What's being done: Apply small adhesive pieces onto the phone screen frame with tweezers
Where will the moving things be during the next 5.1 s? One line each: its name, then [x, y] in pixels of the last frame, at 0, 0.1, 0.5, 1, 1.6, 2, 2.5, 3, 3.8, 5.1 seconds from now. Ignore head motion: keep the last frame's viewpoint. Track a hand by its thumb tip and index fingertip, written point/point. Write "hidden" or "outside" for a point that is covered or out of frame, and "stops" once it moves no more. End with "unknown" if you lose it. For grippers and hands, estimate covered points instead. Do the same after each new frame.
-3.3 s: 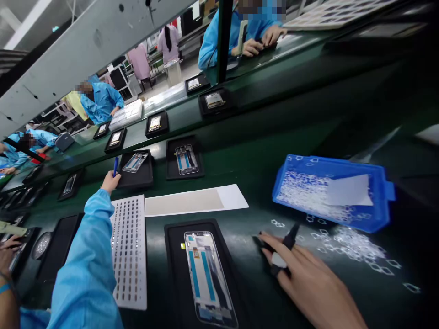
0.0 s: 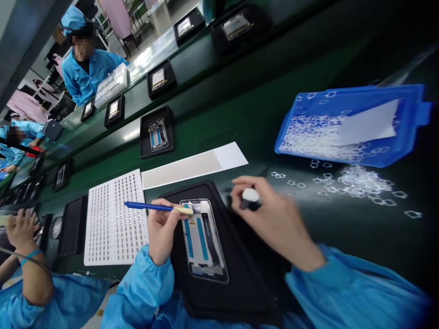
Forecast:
blue pick-up pen: [158, 207] [158, 203] [178, 197] [190, 206] [206, 223] [206, 223] [225, 173] [226, 175] [223, 173] [201, 189]
black tweezers with white wrap: [250, 196] [265, 189] [223, 195] [225, 195] [220, 204] [235, 194] [248, 149] [241, 144] [251, 143] [230, 202]
left hand: [178, 208]/[170, 205] [180, 204]/[172, 201] [195, 201]/[193, 197] [200, 203]/[200, 200] [188, 210]/[198, 203] [183, 210]/[195, 202] [214, 172]/[217, 163] [214, 175]/[219, 168] [208, 173]/[217, 168] [196, 200]/[198, 203]
right hand: [238, 196]/[233, 187] [255, 189]/[246, 182] [216, 200]/[204, 193] [218, 201]/[205, 194] [215, 202]/[206, 195] [232, 189]/[219, 180] [227, 147]/[230, 151] [222, 146]/[233, 148] [227, 140]/[242, 144] [208, 195]/[220, 205]

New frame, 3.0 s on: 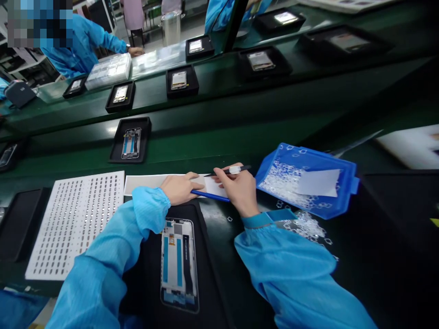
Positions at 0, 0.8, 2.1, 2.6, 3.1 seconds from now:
blue pick-up pen: [209, 196] [207, 194] [186, 206] [192, 210] [192, 209]
black tweezers with white wrap: [230, 171] [242, 174] [216, 228] stops
left hand: [199, 194]/[204, 187] [194, 191]/[202, 187] [180, 217]/[180, 220] stops
right hand: [214, 168]/[221, 172] [223, 165]/[232, 171] [195, 217]/[204, 228] [196, 218]/[205, 229] [196, 220]/[202, 230]

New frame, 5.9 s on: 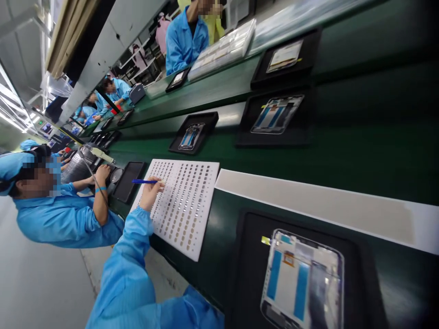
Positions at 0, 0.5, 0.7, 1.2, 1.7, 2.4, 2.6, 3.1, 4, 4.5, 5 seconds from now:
blue pick-up pen: [146, 182] [176, 207] [182, 207] [234, 234] [258, 246] [278, 214] [290, 216] [322, 236] [321, 292] [406, 249] [406, 251]
black tweezers with white wrap: hidden hidden hidden outside outside outside [407, 276] [412, 277] hidden outside outside
left hand: [161, 176]/[159, 180] [189, 212]/[191, 210] [192, 212]/[193, 211] [269, 254]/[263, 245] [305, 268]/[300, 259] [314, 234]/[309, 229] [324, 238]/[325, 235] [337, 246]/[337, 241] [286, 250]/[304, 249] [383, 224]/[421, 223] [367, 222]/[416, 223]

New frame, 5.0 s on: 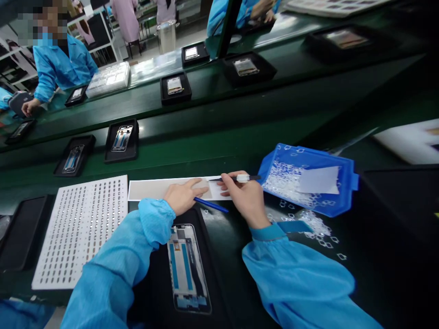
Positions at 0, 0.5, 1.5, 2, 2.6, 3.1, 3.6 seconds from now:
blue pick-up pen: [210, 205] [211, 205] [183, 209] [184, 210] [191, 216] [154, 227] [117, 255]
black tweezers with white wrap: [238, 178] [236, 179] [217, 231] [216, 230] [215, 232] [248, 250] [246, 252]
black tray with phone frame: [188, 268] [188, 268] [188, 268] [188, 268] [188, 268] [185, 273] [169, 238]
left hand: [197, 196]/[208, 189] [198, 194]/[208, 189] [180, 222]/[181, 226] [180, 222]/[180, 226] [183, 224]/[181, 222] [158, 231]/[158, 222] [134, 256]/[129, 232]
right hand: [217, 174]/[225, 178] [217, 175]/[226, 179] [197, 223]/[205, 232] [197, 222]/[202, 232] [196, 225]/[202, 233] [222, 235]/[222, 235] [223, 242]/[213, 230]

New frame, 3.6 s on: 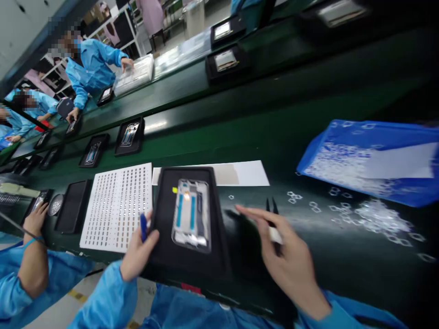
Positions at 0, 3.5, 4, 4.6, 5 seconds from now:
blue pick-up pen: [143, 227] [115, 212] [167, 217] [181, 197] [203, 201]
black tweezers with white wrap: [274, 232] [236, 195] [242, 215] [304, 202] [280, 214]
black tray with phone frame: [191, 217] [148, 133] stops
black tray with phone frame: hidden [229, 251] [232, 262] stops
left hand: [158, 229]/[153, 211] [132, 208]/[128, 208] [196, 215]/[190, 213] [208, 203]/[197, 199] [224, 210]/[222, 207]
right hand: [248, 222]/[237, 210] [211, 190]/[212, 182] [213, 213]/[216, 206] [284, 201]/[277, 199] [260, 204]/[251, 199]

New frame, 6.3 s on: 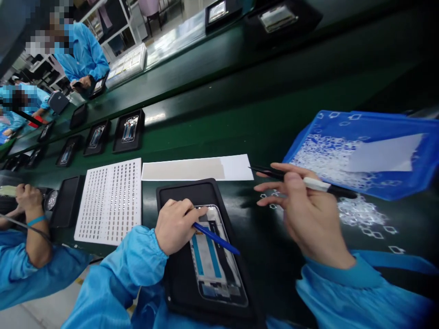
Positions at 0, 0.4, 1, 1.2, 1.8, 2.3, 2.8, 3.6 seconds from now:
blue pick-up pen: [215, 238] [209, 178] [219, 176] [218, 176] [211, 189] [211, 190] [220, 194] [214, 192]
black tweezers with white wrap: [309, 183] [271, 156] [257, 157] [263, 158] [250, 209] [249, 209] [252, 212] [249, 214]
left hand: [195, 216]/[206, 209] [198, 172]/[206, 169] [205, 169]/[223, 170] [206, 169]/[222, 170] [206, 202]/[205, 205] [205, 200]/[203, 204] [206, 204]/[204, 204] [204, 205]/[202, 204]
right hand: [284, 168]/[271, 166] [244, 156]/[249, 160] [235, 156]/[246, 160] [241, 153]/[253, 157] [220, 200]/[234, 209] [219, 200]/[232, 209] [223, 203]/[234, 212] [220, 203]/[231, 212]

